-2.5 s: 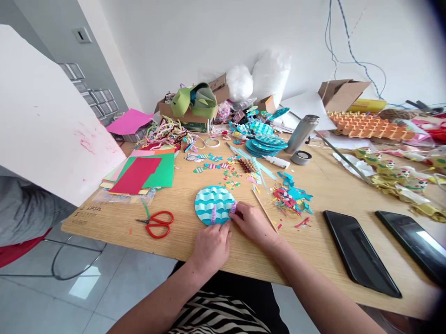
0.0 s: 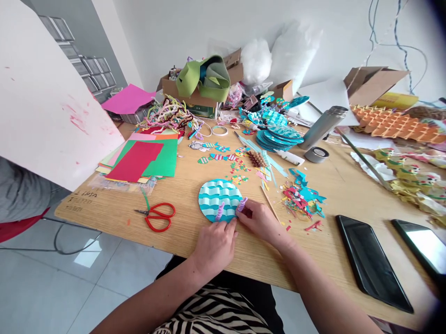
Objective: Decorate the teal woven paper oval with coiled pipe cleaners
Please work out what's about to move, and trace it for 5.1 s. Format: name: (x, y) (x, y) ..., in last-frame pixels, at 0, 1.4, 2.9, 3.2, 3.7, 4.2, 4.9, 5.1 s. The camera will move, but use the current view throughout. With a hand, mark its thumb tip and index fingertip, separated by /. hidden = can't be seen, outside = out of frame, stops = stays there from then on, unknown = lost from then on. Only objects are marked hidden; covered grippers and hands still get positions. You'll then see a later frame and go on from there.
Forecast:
left hand: (235, 233)/(236, 221) (235, 234)/(237, 221) (245, 212)/(244, 205) (244, 209)/(246, 206) (243, 209)/(245, 207) (242, 207)/(244, 208) (244, 208)/(244, 203) (241, 214)/(237, 200)
right hand: (239, 211)/(241, 218) (239, 211)/(242, 217) (252, 210)/(246, 206) (249, 208)/(246, 210) (247, 205)/(247, 213) (246, 200)/(245, 208) (254, 200)/(249, 201) (260, 214)/(253, 216)

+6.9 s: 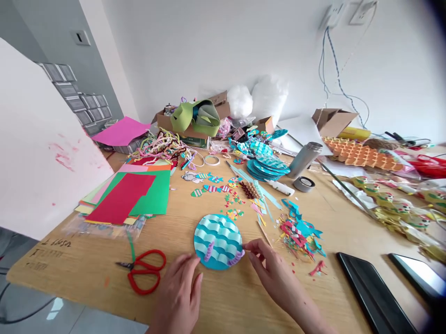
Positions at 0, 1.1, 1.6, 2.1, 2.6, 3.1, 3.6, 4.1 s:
dark brown coiled pipe cleaner: hidden (247, 187) (262, 237) (261, 293) (254, 307) (259, 309) (264, 323) (264, 315)
left hand: (198, 274)/(200, 258) (192, 277)/(193, 259) (203, 297)/(214, 286) (269, 308)/(270, 302) (262, 296)/(247, 296) (266, 299)/(261, 296) (276, 315)/(269, 320) (272, 316)/(268, 328)
right hand: (248, 251)/(244, 253) (248, 188)/(252, 195) (264, 242)/(266, 249) (273, 329)/(270, 330) outside/(262, 333) outside (275, 311)/(273, 319) (267, 302)/(271, 317)

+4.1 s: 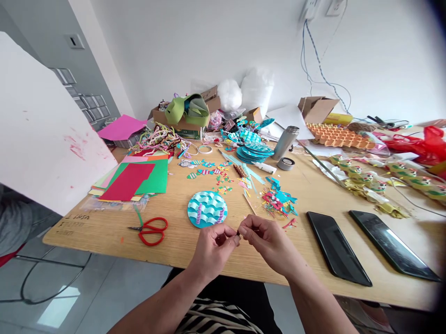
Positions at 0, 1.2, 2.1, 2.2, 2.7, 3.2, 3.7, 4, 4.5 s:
dark brown coiled pipe cleaner: (237, 237) (228, 228) (239, 208) (238, 207) (230, 199) (234, 198) (234, 200) (225, 200) (220, 202)
left hand: (241, 236)/(240, 245) (232, 220)/(230, 222) (212, 228)/(212, 222) (207, 228)/(208, 221) (213, 240)/(219, 234) (212, 243)/(220, 234) (193, 239)/(200, 226) stops
right hand: (238, 227)/(242, 239) (229, 241)/(230, 242) (233, 219)/(239, 225) (233, 215)/(237, 220) (228, 209)/(229, 213) (229, 205)/(234, 211) (226, 203)/(225, 204) (219, 201)/(218, 202) (215, 203)/(220, 211)

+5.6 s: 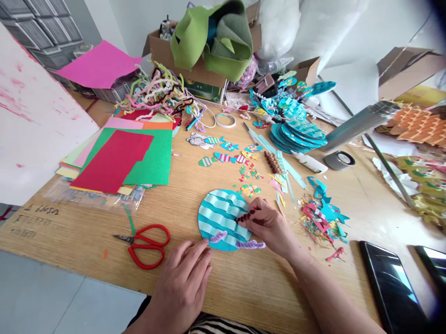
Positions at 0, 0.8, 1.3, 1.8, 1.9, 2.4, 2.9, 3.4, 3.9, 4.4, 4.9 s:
left hand: (205, 266)/(215, 252) (207, 267)/(216, 255) (206, 268)/(216, 255) (206, 268)/(216, 255) (206, 268)/(215, 255) (206, 267)/(216, 255) (206, 267)/(216, 255) (206, 266)/(216, 253) (204, 266)/(216, 257) (206, 269)/(217, 260) (206, 236)/(216, 224)
right hand: (239, 220)/(240, 226) (241, 223)/(241, 225) (241, 222)/(241, 224) (241, 222)/(241, 224) (241, 222)/(241, 224) (242, 222)/(240, 225) (241, 222)/(238, 227) (241, 223)/(237, 229) (243, 229)/(239, 228) (252, 225)/(249, 210) (244, 226)/(240, 223)

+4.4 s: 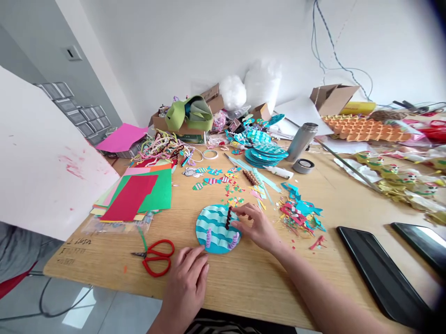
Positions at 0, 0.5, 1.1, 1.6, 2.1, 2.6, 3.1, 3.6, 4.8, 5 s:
left hand: (204, 264)/(211, 257) (193, 225)/(199, 217) (235, 222)/(243, 217) (236, 225)/(244, 222) (235, 224)/(242, 221) (236, 225)/(243, 225) (232, 228)/(242, 212) (226, 213)/(234, 203) (229, 227)/(230, 228) (228, 227)/(229, 229)
right hand: (232, 222)/(230, 213) (230, 227)/(227, 226) (229, 227)/(229, 229) (230, 225)/(229, 227) (229, 225)/(228, 227) (227, 226)/(230, 231) (230, 227)/(228, 225) (233, 220)/(230, 210) (230, 228)/(224, 230) (231, 229)/(223, 232)

